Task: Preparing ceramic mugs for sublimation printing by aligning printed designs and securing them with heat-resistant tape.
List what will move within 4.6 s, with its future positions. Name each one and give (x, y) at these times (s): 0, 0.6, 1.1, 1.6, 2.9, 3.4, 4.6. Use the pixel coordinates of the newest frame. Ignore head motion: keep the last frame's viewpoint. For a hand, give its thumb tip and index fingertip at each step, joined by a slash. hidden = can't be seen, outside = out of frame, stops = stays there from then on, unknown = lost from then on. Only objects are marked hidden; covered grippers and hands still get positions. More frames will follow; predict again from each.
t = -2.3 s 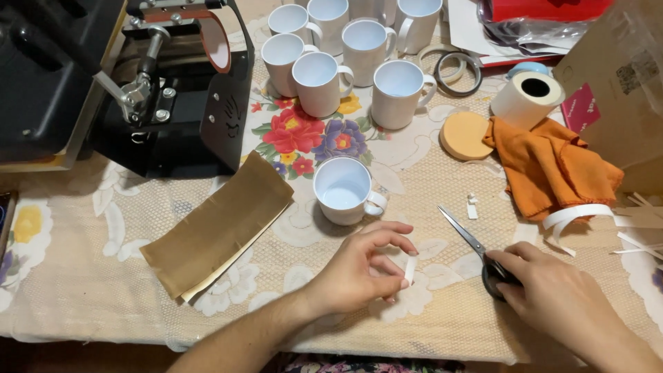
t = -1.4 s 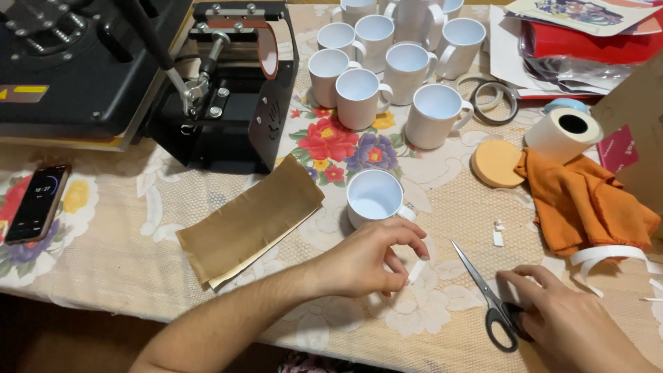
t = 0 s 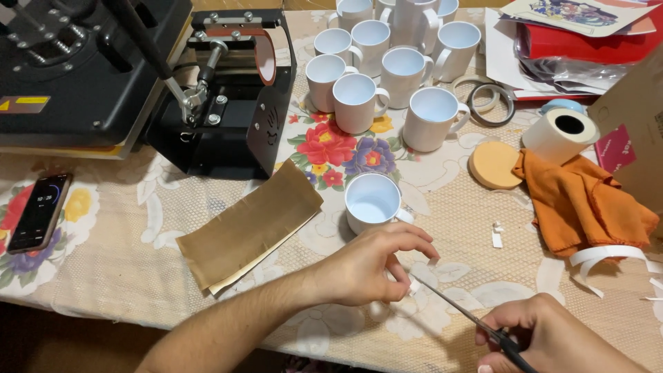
black-handled scissors: (485, 329) (503, 266) stops
white ceramic mug: (373, 204) (373, 204) (373, 204) (374, 204) (367, 233) (364, 218) (390, 263)
small white tape strip: (414, 285) (415, 287) (366, 208) (333, 154) (299, 182) (304, 170) (372, 186)
left hand: (402, 287)/(435, 263) (388, 301)/(410, 243) (367, 255)/(300, 189) (378, 222)/(325, 158) (387, 266)/(294, 185) (372, 244)/(299, 176) (370, 281)/(368, 183)
right hand: (473, 368)/(481, 352) (431, 310)/(440, 288) (429, 256)/(436, 233) (419, 217)/(448, 182) (416, 238)/(437, 224) (386, 247)/(417, 206) (374, 188)/(380, 179)

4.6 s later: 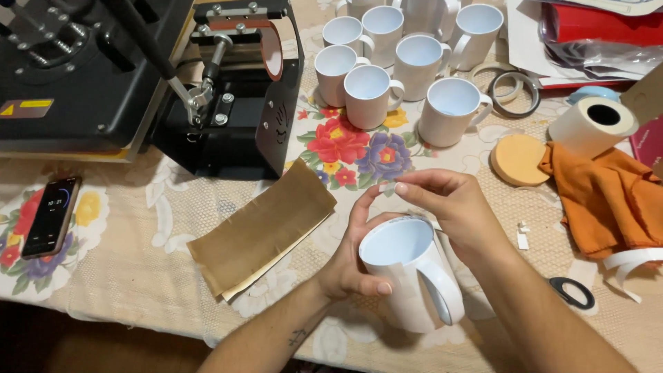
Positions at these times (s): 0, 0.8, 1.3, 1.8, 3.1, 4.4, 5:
white ceramic mug: (408, 269) (396, 239) (414, 236) (406, 253) (383, 231) (476, 155) (476, 155)
white ceramic mug: (368, 96) (368, 96) (368, 96) (368, 96) (368, 96) (367, 96) (382, 210)
small white tape strip: (387, 188) (446, 195) (481, 200) (481, 174) (464, 183) hidden hidden
left hand: (388, 290)/(383, 183) (407, 265)/(341, 172) (424, 268)/(371, 174) (378, 234)/(420, 204) (391, 264)/(342, 174) (386, 112)/(344, 90) (349, 215)/(405, 185)
right hand: (390, 189)/(395, 178) (452, 278)/(478, 203) (465, 250)/(490, 213) (457, 279)/(480, 185) (441, 260)/(469, 197) (498, 189)/(548, 156) (504, 195)/(514, 190)

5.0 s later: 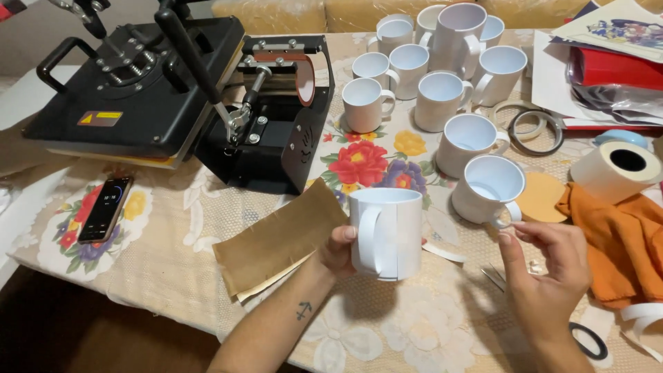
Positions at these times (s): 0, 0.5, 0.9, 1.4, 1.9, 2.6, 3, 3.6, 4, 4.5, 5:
white ceramic mug: (386, 233) (402, 246) (392, 238) (391, 239) (388, 241) (388, 237) (378, 227) (387, 223) (393, 223) stops
small white tape strip: hidden hidden (424, 285) (421, 269) hidden hidden hidden hidden hidden hidden hidden
white tape strip with crumpled end: (536, 268) (536, 268) (536, 268) (536, 268) (536, 268) (536, 268) (536, 268) (536, 268) (533, 274) (524, 291) (510, 316)
left hand: (354, 234)/(413, 212) (386, 258)/(400, 212) (406, 281)/(378, 200) (411, 288)/(376, 206) (409, 290)/(374, 208) (411, 282)/(372, 208) (409, 257)/(352, 203) (391, 255)/(385, 190) (387, 251)/(364, 163) (450, 298)/(445, 285) (493, 316)/(488, 311)
right hand: (507, 231)/(518, 227) (462, 321)/(469, 311) (437, 290)/(442, 287) (426, 265)/(433, 265) (432, 262)/(469, 229) (398, 307)/(427, 257) (352, 308)/(398, 257) (540, 286)/(533, 256) (533, 274)/(526, 264) (554, 271)/(554, 262) (533, 320)/(539, 329)

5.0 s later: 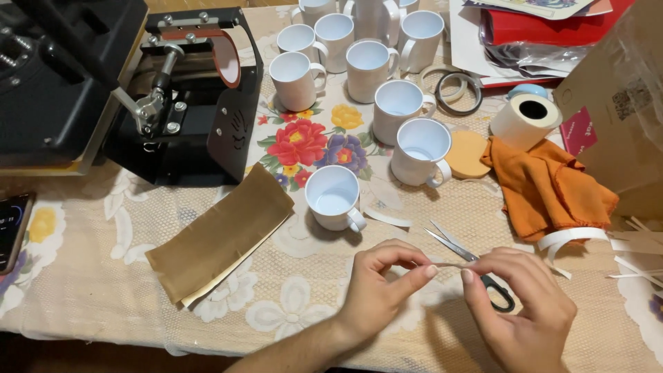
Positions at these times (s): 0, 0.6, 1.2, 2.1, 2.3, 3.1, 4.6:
white tape strip with crumpled end: (448, 265) (429, 308) (413, 304) (395, 262) (390, 256) (398, 269) (398, 271)
left hand: (435, 269)/(430, 265) (399, 311)/(410, 307) (382, 306)/(393, 295) (395, 280)/(386, 273) (400, 275)/(398, 268) (403, 278)/(403, 271) (400, 281)/(398, 284)
right hand: (469, 266)/(474, 273) (494, 290)/(481, 256) (440, 314)/(432, 286) (411, 278)/(418, 271) (406, 273)/(415, 268) (415, 273)/(419, 279) (414, 285)/(408, 277)

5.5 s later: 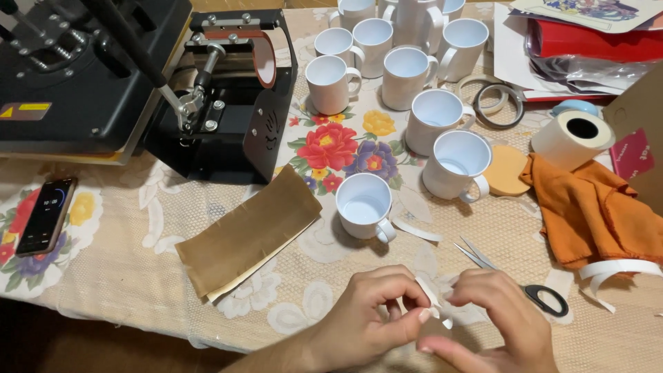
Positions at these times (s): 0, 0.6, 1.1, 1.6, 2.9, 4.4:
black-handled scissors: (508, 279) (508, 279) (508, 279) (508, 279) (512, 285) (480, 320)
white tape strip with crumpled end: (430, 296) (430, 300) (424, 303) (436, 311) (442, 288) (450, 280)
left hand: (429, 312)/(429, 311) (418, 316)/(420, 317) (419, 316)/(421, 313) (414, 326)/(421, 308) (435, 282)/(430, 278) (444, 275)/(446, 273)
right hand: (417, 343)/(450, 301) (465, 304)/(456, 296) (461, 316)/(488, 234) (436, 322)/(475, 256) (533, 323)/(527, 272) (455, 343)/(527, 297)

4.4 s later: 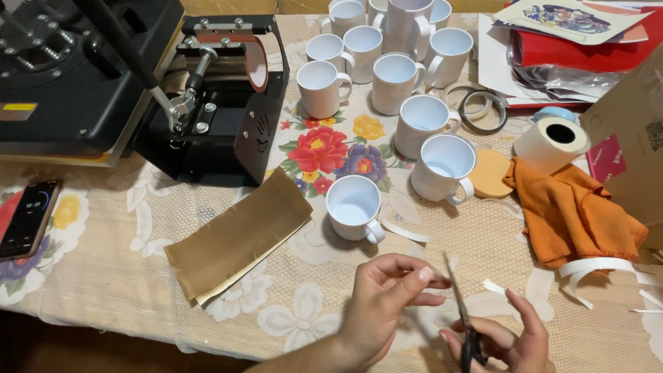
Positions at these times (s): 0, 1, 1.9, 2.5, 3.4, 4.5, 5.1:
black-handled scissors: (464, 316) (487, 280) (505, 302) (505, 302) (505, 302) hidden hidden
white ceramic mug: (354, 207) (354, 207) (354, 207) (354, 204) (383, 215) (371, 264) (378, 262)
white tape strip with crumpled end: (435, 278) (360, 275) (371, 283) (316, 157) (313, 179) (288, 207) (292, 206)
left hand: (429, 272)/(431, 271) (373, 312)/(349, 273) (366, 308)/(339, 258) (362, 236)/(311, 154) (372, 257)/(312, 184) (383, 319)/(288, 203) (379, 315)/(291, 204)
right hand: (441, 340)/(509, 293) (503, 319)/(513, 257) (387, 299)/(414, 284) (411, 239)/(457, 171) (428, 252)/(525, 188) (415, 286)/(535, 233) (413, 285)/(502, 191)

